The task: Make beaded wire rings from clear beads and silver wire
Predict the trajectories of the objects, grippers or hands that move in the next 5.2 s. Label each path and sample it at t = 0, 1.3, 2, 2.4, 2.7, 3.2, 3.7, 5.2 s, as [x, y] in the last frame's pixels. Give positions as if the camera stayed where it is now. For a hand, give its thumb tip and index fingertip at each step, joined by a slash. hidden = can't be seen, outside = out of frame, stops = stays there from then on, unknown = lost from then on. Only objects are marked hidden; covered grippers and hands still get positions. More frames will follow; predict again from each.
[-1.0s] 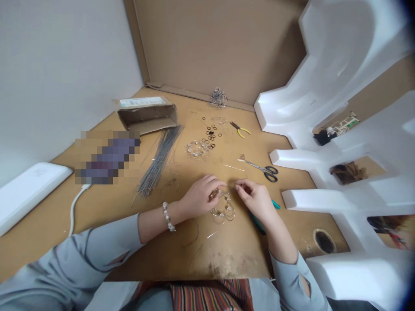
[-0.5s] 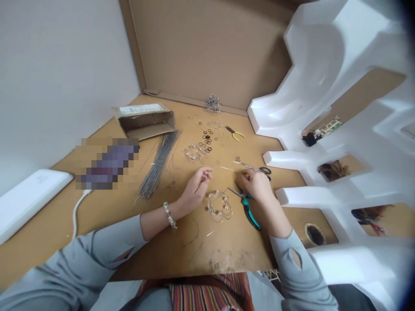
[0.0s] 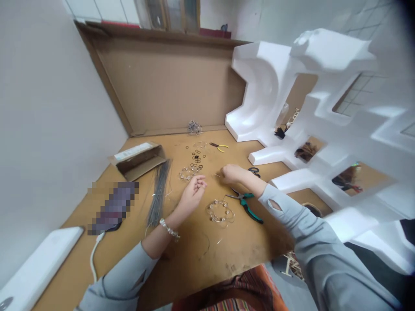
green-handled pliers: [243, 200] [243, 200] [243, 200] [243, 200] [243, 200] [242, 199] [253, 187] [246, 176]
short thin silver wire: [217, 175] [228, 162] [228, 157] [227, 157] [226, 159] [205, 159] [202, 164] [205, 170]
left hand: [204, 183]/[206, 179] [221, 167]/[218, 168] [221, 163]/[217, 164] [222, 163]/[218, 164] [222, 164]/[218, 166] [214, 161]/[213, 163] [214, 162]/[213, 165] [218, 169]/[218, 172]
right hand: [226, 179]/[224, 178] [224, 169]/[223, 167] [223, 163]/[224, 163] [224, 163]/[223, 162] [224, 165]/[217, 155] [250, 212]/[247, 190] [259, 196]/[255, 193] [254, 183]/[257, 184]

